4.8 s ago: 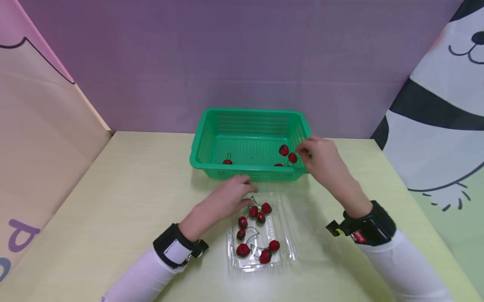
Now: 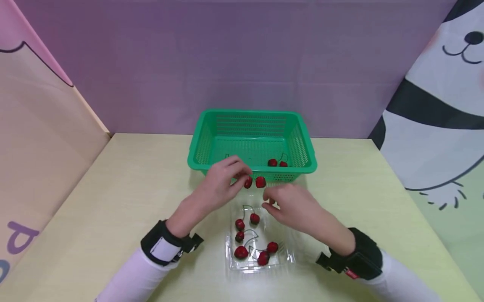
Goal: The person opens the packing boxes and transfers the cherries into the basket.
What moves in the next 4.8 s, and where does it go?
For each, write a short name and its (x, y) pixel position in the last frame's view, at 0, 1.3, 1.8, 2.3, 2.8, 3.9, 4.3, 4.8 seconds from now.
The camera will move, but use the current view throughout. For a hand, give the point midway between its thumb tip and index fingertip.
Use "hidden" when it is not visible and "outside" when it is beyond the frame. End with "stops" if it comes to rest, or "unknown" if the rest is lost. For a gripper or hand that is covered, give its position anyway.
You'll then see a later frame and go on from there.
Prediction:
pair of red cherries: (254, 182) (240, 158) (232, 155) (226, 155) (222, 160) (221, 165) stops
left hand: (251, 176) (232, 154) (225, 152) (220, 152) stops
right hand: (266, 205) (252, 226) (255, 233) (254, 237) (255, 238) (242, 235) (241, 234) (242, 228)

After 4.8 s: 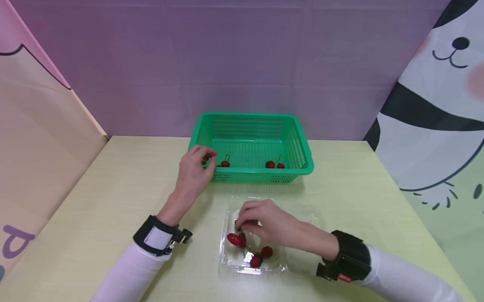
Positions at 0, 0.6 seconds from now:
pair of red cherries: (237, 240) (248, 212)
right hand: (241, 229) (253, 202)

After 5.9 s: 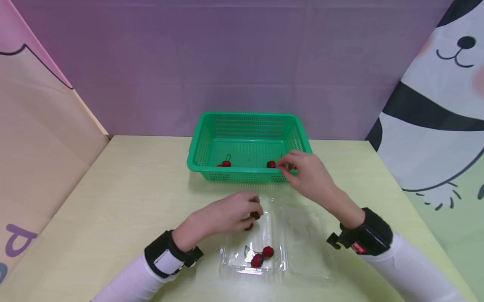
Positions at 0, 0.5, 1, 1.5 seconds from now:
pair of dark red cherries: (253, 221) (253, 218) (255, 212) (254, 201)
left hand: (258, 219) (259, 216) (260, 211) (259, 201)
right hand: (279, 168) (273, 178) (263, 199) (259, 220)

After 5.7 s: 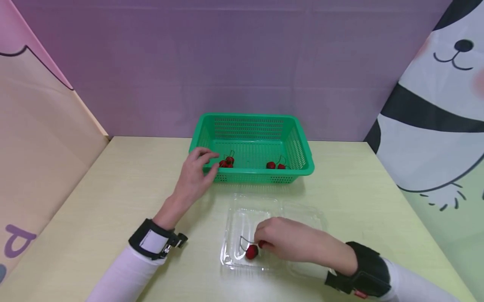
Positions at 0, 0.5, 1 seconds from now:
pair of red cherries: (257, 247) (257, 233) (267, 205)
right hand: (262, 247) (264, 235) (272, 208)

